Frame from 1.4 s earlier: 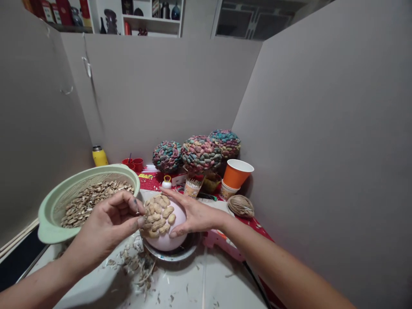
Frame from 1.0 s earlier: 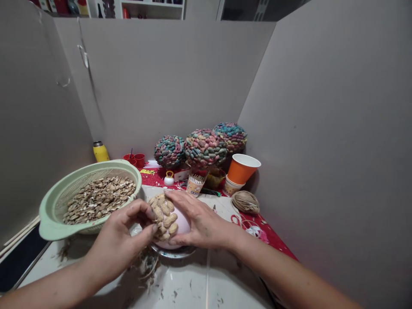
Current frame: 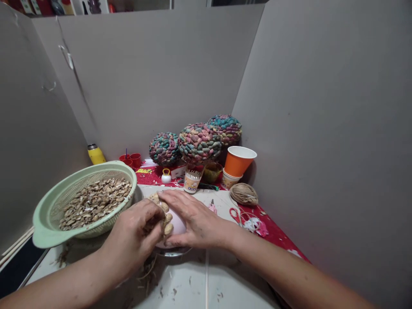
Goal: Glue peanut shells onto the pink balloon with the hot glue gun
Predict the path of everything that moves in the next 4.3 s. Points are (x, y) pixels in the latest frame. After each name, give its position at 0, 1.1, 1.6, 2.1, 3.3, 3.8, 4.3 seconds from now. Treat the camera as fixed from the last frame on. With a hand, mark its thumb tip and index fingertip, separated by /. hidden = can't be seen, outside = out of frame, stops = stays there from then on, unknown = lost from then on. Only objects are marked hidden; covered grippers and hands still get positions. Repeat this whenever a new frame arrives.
pink balloon partly covered with peanut shells: (167, 221) (162, 220) (155, 220) (153, 223) (154, 222) (156, 225) (154, 228)
pink hot glue gun: (213, 209) (213, 209) (213, 209) (213, 209) (213, 209) (213, 209) (211, 220)
left hand: (158, 222)/(162, 229) (143, 222)/(149, 212) (152, 222)/(161, 205) (154, 223)/(165, 209) (152, 227)/(143, 196) (161, 234)/(138, 194) (161, 227)/(138, 193)
right hand: (167, 247)/(157, 197) (168, 219)/(162, 185) (170, 215)/(163, 213) (167, 223)/(165, 227) (196, 228)/(188, 202) (232, 264)/(223, 235) (216, 238)/(218, 227)

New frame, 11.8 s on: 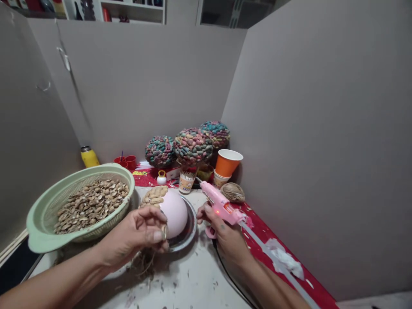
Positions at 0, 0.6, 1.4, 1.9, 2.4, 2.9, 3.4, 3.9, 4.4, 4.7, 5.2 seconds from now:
pink hot glue gun: (221, 206) (243, 225) (235, 248) (231, 247) (233, 247) (235, 247) (235, 248) (234, 250) stops
peanut shell: (165, 232) (179, 212) (176, 214) (175, 215) (175, 215) (175, 216) (176, 216) (174, 213) stops
left hand: (164, 237)/(165, 224) (179, 211)/(175, 203) (177, 215)/(169, 208) (175, 218)/(167, 209) (174, 217)/(166, 207) (173, 219)/(165, 210) (172, 218)/(164, 207) (172, 216)/(163, 205) (168, 215)/(160, 203) (168, 213)/(161, 202) (172, 216)/(164, 206)
right hand: (205, 211)/(198, 218) (223, 232)/(214, 237) (212, 268)/(216, 260) (212, 264)/(216, 259) (214, 262)/(215, 259) (210, 255)/(214, 258) (215, 259)/(208, 253) (208, 256)/(216, 262) (207, 257)/(219, 262) (206, 257)/(219, 263) (204, 257)/(218, 265)

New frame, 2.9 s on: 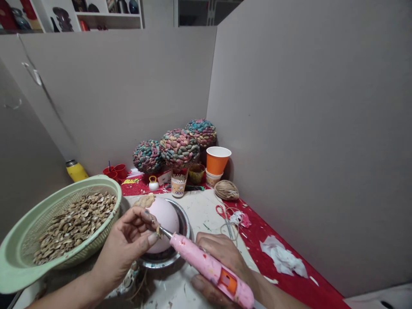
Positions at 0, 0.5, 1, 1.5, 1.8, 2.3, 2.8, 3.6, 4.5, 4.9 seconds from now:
pink hot glue gun: (210, 268) (210, 269) (210, 270) (209, 268) (208, 269) (209, 270) (208, 270) (211, 263) (203, 213) (203, 213)
peanut shell: (158, 230) (158, 230) (156, 227) (156, 224) (156, 223) (159, 225) (159, 227) (150, 222) (55, 225) (77, 212)
left hand: (155, 234)/(148, 224) (153, 234)/(145, 222) (152, 231)/(144, 220) (149, 230)/(141, 218) (150, 228)/(142, 216) (154, 230)/(146, 220) (155, 231)/(146, 220) (144, 226)/(135, 215) (52, 234)/(23, 223) (73, 220)/(55, 209)
right hand: (192, 274)/(200, 274) (197, 279)/(194, 269) (190, 275)/(204, 278) (190, 276)/(207, 277) (190, 276)/(207, 279) (188, 276)/(207, 281) (189, 277)/(206, 280) (191, 260)/(209, 270) (176, 235)/(169, 195) (156, 254)/(141, 197)

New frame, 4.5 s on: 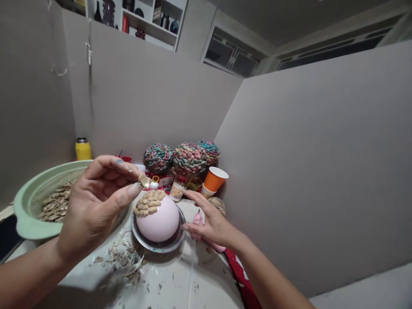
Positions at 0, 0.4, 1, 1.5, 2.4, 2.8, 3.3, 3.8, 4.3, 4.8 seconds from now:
pink balloon partly covered with peanut shells: (158, 216) (156, 220) (158, 218) (161, 223) stops
peanut shell: (144, 181) (148, 178) (159, 185) (158, 212) hidden hidden hidden hidden hidden hidden
left hand: (139, 187)/(126, 173) (143, 183)/(132, 171) (158, 189)/(153, 181) (152, 217)/(155, 209) (160, 218)/(165, 220) (155, 221)/(166, 217) (152, 198)/(156, 192) (155, 201)/(160, 196) stops
right hand: (183, 226)/(181, 192) (161, 238)/(154, 188) (158, 225)/(164, 183) (165, 228)/(162, 192) (166, 214)/(164, 194) (166, 215)/(164, 196) (169, 214)/(166, 196) (168, 219)/(162, 218) (167, 219)/(163, 222) (171, 221)/(162, 218)

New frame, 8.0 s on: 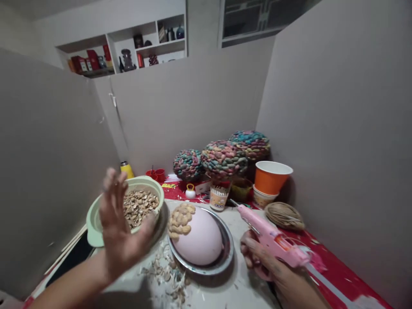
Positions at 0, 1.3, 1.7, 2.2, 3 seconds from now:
pink hot glue gun: (274, 240) (273, 240) (271, 240) (269, 238) (303, 275)
peanut shell: hidden hidden hidden (152, 219) (228, 257)
left hand: (150, 216)/(116, 188) (154, 201)/(154, 198) (146, 197)/(147, 197) (154, 213)/(155, 209) (230, 261)/(228, 252)
right hand: (245, 236)/(241, 247) (249, 238)/(244, 247) (245, 237)/(242, 249) (246, 237)/(243, 249) (258, 270)/(259, 285)

